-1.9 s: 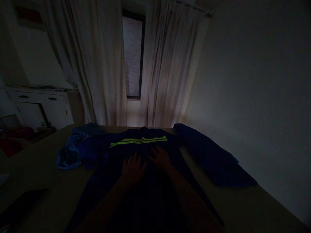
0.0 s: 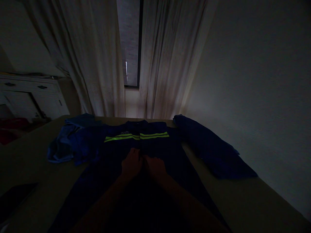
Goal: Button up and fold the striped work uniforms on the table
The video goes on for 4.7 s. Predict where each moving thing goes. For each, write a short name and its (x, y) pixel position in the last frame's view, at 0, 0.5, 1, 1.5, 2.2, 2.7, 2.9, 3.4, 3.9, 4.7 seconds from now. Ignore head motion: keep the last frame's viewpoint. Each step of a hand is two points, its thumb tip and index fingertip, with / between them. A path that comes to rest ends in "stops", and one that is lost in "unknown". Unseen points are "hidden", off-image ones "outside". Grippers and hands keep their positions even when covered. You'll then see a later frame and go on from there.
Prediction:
dark blue work shirt with neon stripes: (140, 163) (140, 162) (139, 162) (140, 162) (142, 167) (142, 170) (142, 169) (141, 166) stops
left hand: (140, 156)/(140, 152) (140, 150)/(141, 151) (140, 149)/(141, 150) (141, 153)/(145, 149) (143, 164)/(142, 166) (145, 165)/(146, 165) (142, 168)/(147, 166) (143, 167)/(144, 169) (145, 176)/(147, 168) (146, 171)/(146, 170)
right hand: (145, 160)/(142, 157) (144, 153)/(145, 154) (143, 153)/(143, 155) (147, 150)/(147, 150) (146, 173)/(146, 171) (150, 166)/(150, 166) (145, 179)/(149, 170) (146, 184)/(149, 180) (146, 189)/(145, 187) (146, 181)/(146, 182)

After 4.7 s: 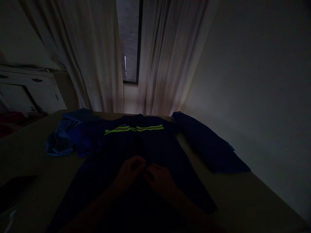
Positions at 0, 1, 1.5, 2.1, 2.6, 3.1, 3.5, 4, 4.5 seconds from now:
dark blue work shirt with neon stripes: (139, 159) (139, 161) (140, 161) (141, 164) (141, 162) (139, 163) (139, 165) (140, 162) (139, 161)
left hand: (145, 164)/(145, 164) (146, 169)/(147, 159) (148, 175)/(153, 169) (147, 223)/(152, 209) (137, 154)/(137, 150) (138, 169)/(140, 157) (138, 171)/(139, 158) (140, 154)/(142, 151) (140, 155)/(142, 154)
right hand: (144, 174)/(145, 175) (161, 159)/(160, 152) unknown

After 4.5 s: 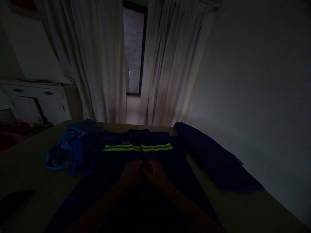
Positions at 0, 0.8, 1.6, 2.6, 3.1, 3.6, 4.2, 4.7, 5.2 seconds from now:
left hand: (141, 169)/(144, 168) (145, 168)/(145, 169) (141, 171)/(141, 173) (141, 171)/(143, 170) (142, 173)/(142, 175) (143, 172)/(143, 171) (142, 171)/(141, 173) (143, 171)/(143, 170) (144, 162)/(145, 160)
right hand: (143, 169)/(146, 169) (146, 169)/(147, 169) (146, 169)/(145, 168) (148, 168)/(146, 168) (147, 171)/(145, 170) (147, 172)/(146, 169) (146, 170)/(146, 170) (146, 167)/(146, 167) (145, 176)/(146, 167)

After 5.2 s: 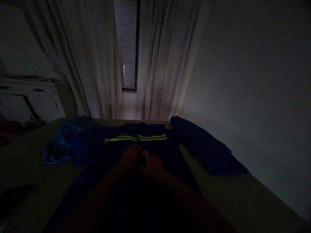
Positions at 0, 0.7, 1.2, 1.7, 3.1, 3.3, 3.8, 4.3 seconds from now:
left hand: (140, 154)/(142, 152) (138, 173)/(141, 171) (139, 172)/(142, 172) (137, 172)/(140, 174) (139, 173)/(140, 172) stops
right hand: (142, 167)/(142, 158) (143, 175)/(146, 173) (145, 173)/(143, 173) (143, 173)/(143, 171) (143, 172)/(143, 170) (145, 171)/(144, 170) stops

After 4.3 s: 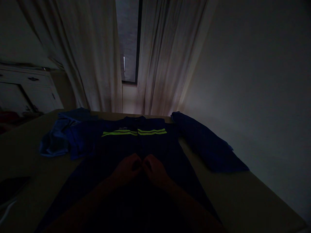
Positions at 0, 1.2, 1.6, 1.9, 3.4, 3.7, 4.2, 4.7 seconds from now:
left hand: (142, 167)/(142, 166) (139, 165)/(140, 166) (142, 162)/(144, 150) (143, 153)/(144, 145) (132, 190)/(136, 190) (131, 189)/(135, 190) (131, 189)/(135, 190) (132, 188)/(137, 191)
right hand: (144, 164)/(143, 164) (144, 161)/(144, 163) (146, 163)/(145, 158) (146, 167)/(145, 159) (140, 193)/(142, 189) (139, 190)/(139, 188) stops

